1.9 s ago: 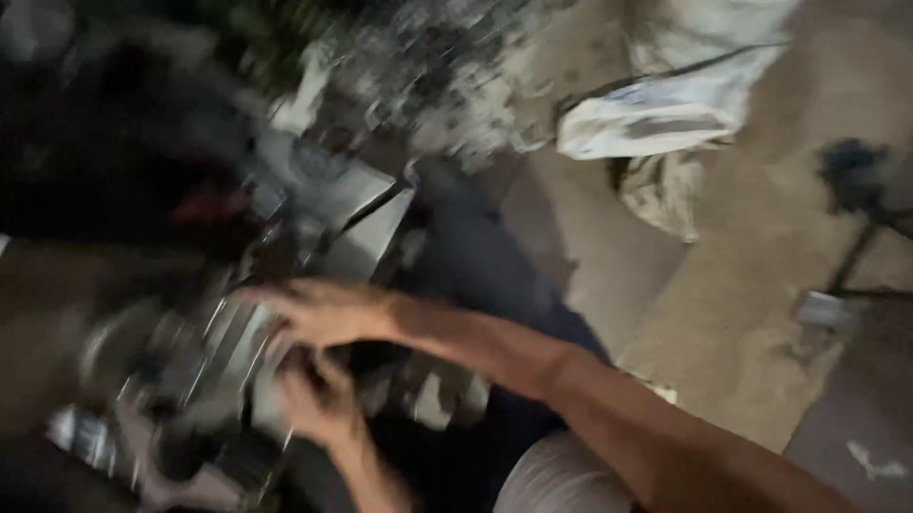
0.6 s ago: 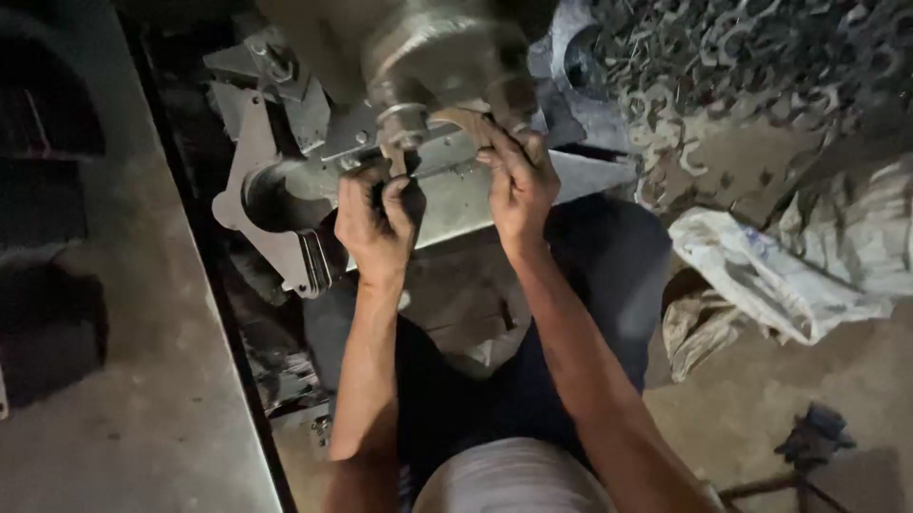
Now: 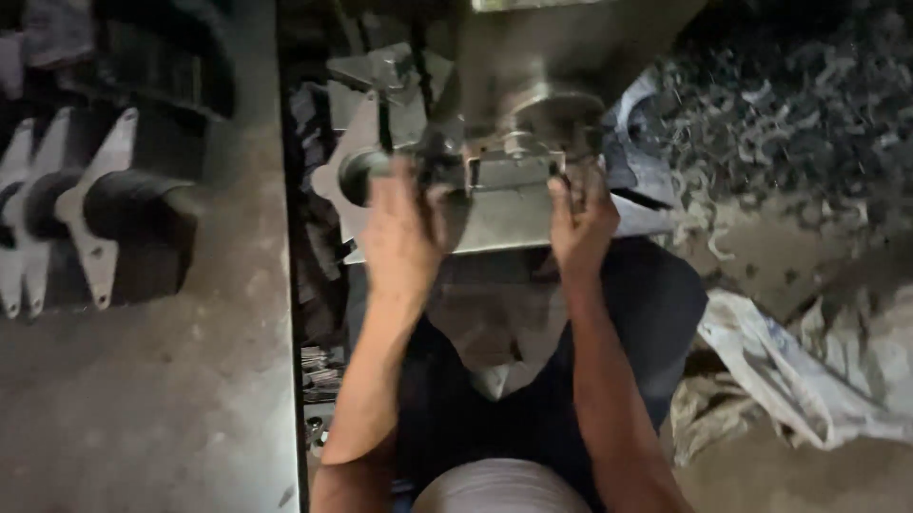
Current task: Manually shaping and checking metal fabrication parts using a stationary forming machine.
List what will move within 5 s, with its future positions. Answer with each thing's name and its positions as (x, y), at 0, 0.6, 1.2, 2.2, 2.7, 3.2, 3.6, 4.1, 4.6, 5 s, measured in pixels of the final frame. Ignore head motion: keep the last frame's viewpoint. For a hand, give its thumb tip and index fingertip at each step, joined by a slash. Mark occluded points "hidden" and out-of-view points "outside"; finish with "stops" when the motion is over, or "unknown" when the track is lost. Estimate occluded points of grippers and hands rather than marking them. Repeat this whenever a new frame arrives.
curved flat metal bracket: (328, 180) (410, 213) (468, 184) (486, 199) (532, 190) (553, 177) (558, 178) (498, 154) (521, 169) (540, 168)
left hand: (418, 194)/(391, 162) (408, 204)/(391, 210) (459, 208)/(463, 218) (453, 189)/(461, 172) (486, 231)/(500, 210) (496, 239)/(494, 224) (497, 244)/(499, 222) (484, 201)/(472, 182) (481, 214)/(466, 195) (478, 204)/(469, 198)
right hand: (553, 180)/(575, 159) (686, 181)/(642, 206) (506, 207)/(497, 230) (565, 183)/(530, 166) (517, 228)/(512, 211) (511, 241)/(506, 210) (591, 225)/(636, 190) (552, 229)/(581, 193) (561, 212)/(566, 187) (562, 203)/(562, 194)

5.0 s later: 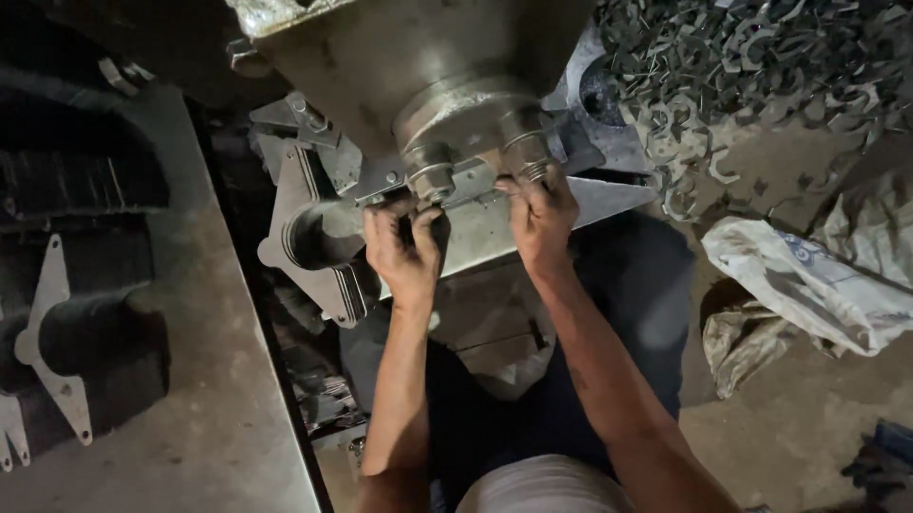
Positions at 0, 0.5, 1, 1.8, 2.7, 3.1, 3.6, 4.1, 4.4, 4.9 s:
curved flat metal bracket: (272, 251) (272, 251) (319, 254) (408, 201) (407, 218) (477, 201) (501, 165) (483, 178) (467, 160) (456, 194)
left hand: (424, 211)/(411, 208) (370, 243)/(321, 220) (302, 224)/(279, 238) (415, 233)/(415, 235) (398, 213)/(391, 208) (454, 230)/(446, 229) (456, 240)/(457, 225) (469, 238)/(480, 211) (449, 206)/(448, 176) (431, 242)/(408, 222)
right hand: (511, 183)/(508, 174) (488, 179)/(499, 166) (682, 153)/(635, 148) (459, 219)/(458, 243) (513, 202)/(476, 198) (499, 232)/(480, 217) (494, 232)/(478, 219) (503, 206)/(519, 179) (497, 215)/(507, 183) (484, 233)/(494, 192)

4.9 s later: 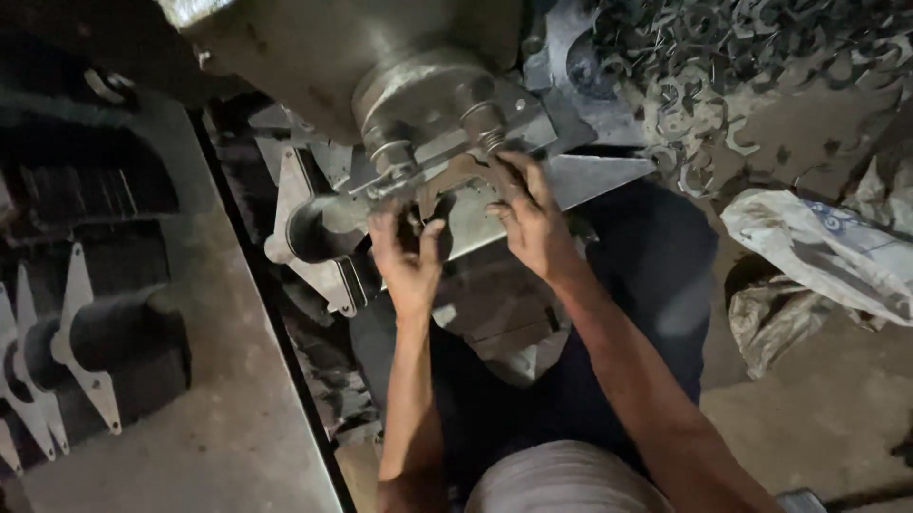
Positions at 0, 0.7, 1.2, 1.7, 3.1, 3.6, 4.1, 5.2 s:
curved flat metal bracket: (456, 170) (451, 144) (476, 144) (490, 137) hidden hidden hidden hidden
curved flat metal bracket: (278, 248) (278, 248) (278, 248) (278, 248) (373, 197) (431, 191) (443, 183) (486, 145)
left hand: (437, 221)/(412, 203) (432, 221)/(409, 194) (411, 199)/(404, 197) (349, 228)/(310, 218) (394, 221)/(400, 226) (430, 207)/(412, 180) (441, 204)/(439, 188) (466, 236)/(469, 210)
right hand: (488, 207)/(494, 164) (505, 183)/(495, 159) (508, 165)/(502, 144) (491, 162)/(505, 134) (440, 205)/(441, 232) (515, 162)/(474, 182) (492, 230)/(481, 241) (478, 197)/(508, 141)

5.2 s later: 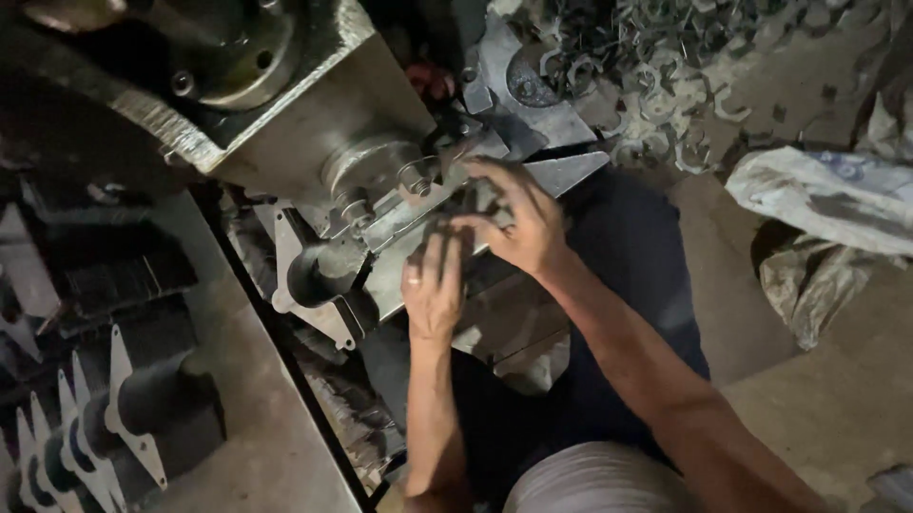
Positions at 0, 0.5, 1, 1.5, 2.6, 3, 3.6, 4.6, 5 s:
curved flat metal bracket: (449, 174) (412, 175) (399, 186) (414, 182) hidden hidden hidden hidden hidden
curved flat metal bracket: (282, 299) (282, 299) (282, 299) (282, 299) (389, 255) (373, 241) (378, 230) (432, 233) (467, 176)
left hand: (456, 258)/(452, 234) (414, 222)/(386, 203) (394, 238)/(386, 238) (391, 236)/(386, 234) (389, 251)/(385, 259) (374, 252)/(383, 263) (402, 265)/(399, 267) (412, 242)/(413, 236) (445, 255)/(441, 244)
right hand: (453, 221)/(468, 167) (465, 209)/(465, 178) (475, 192)/(461, 173) (474, 184)/(467, 175) (455, 250)/(448, 277) (427, 248)/(431, 272) (429, 240)/(429, 259) (473, 253)/(464, 267) (463, 247)/(443, 239)

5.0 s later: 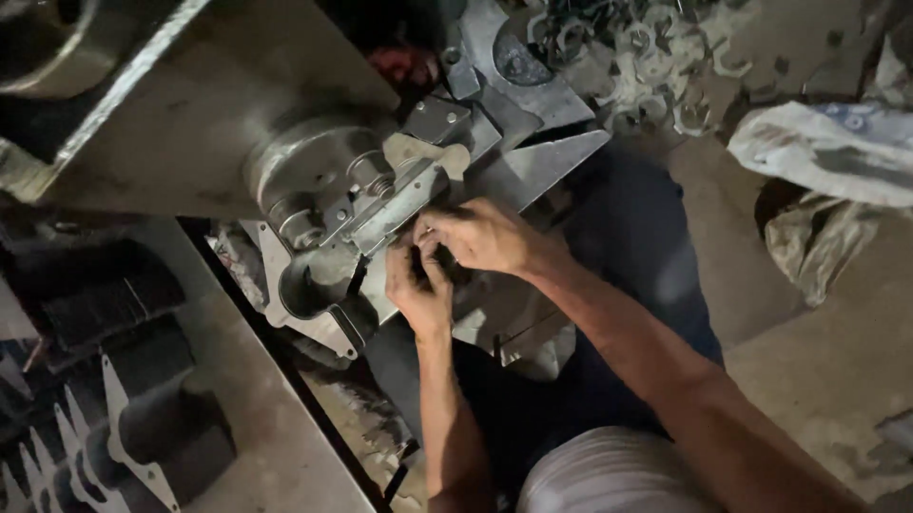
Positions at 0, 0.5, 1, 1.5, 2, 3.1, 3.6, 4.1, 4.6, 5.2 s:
curved flat metal bracket: (439, 157) (440, 160) (436, 163) (391, 168) (377, 183) (424, 174) hidden hidden hidden hidden
curved flat metal bracket: (277, 313) (277, 313) (277, 313) (277, 313) (277, 313) (277, 313) (320, 300) (355, 233) (354, 235) (368, 223)
left hand: (425, 243)/(420, 232) (424, 243)/(416, 230) (430, 249)/(416, 239) (383, 224)/(367, 195) (377, 246)/(363, 241) (297, 313)/(240, 309) (302, 297)/(290, 309) (352, 251)/(367, 260) (372, 267)/(372, 265) (394, 253)/(360, 250)
right hand: (441, 233)/(419, 227) (440, 229)/(421, 233) (422, 226)/(418, 157) (441, 211)/(439, 174) (459, 186)/(435, 168) (442, 187)/(445, 166) (508, 166)/(494, 195) (404, 235)/(413, 256) (403, 235)/(412, 256) (452, 197)/(437, 233)

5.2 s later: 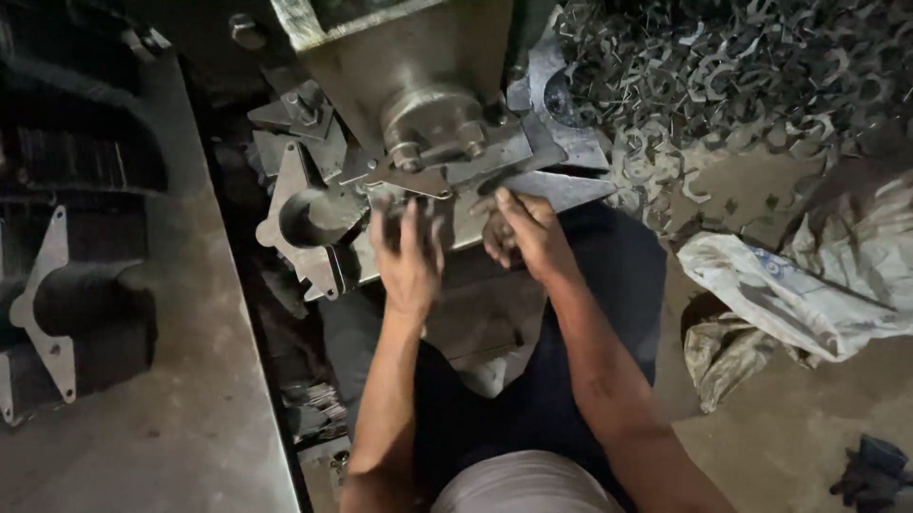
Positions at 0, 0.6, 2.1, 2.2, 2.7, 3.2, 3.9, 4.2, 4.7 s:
curved flat metal bracket: (421, 185) (460, 187) (466, 149) (451, 157) (464, 149) (466, 160) hidden hidden hidden
curved flat metal bracket: (270, 232) (270, 232) (270, 232) (270, 232) (270, 232) (270, 232) (272, 241) (409, 237) (395, 192)
left hand: (431, 222)/(410, 203) (427, 215)/(422, 197) (436, 201)/(418, 176) (425, 206)/(400, 176) (408, 208)/(399, 204) (411, 205)/(403, 201) (269, 230)/(251, 230) (400, 235)/(398, 259) (386, 214)/(393, 228)
right hand: (508, 192)/(476, 220) (493, 232)/(478, 237) (486, 198)/(500, 172) (483, 202)/(494, 179) (498, 184)/(495, 170) (484, 180)/(496, 169) (611, 145)/(592, 142) (494, 219)/(465, 241) (441, 208)/(438, 236)

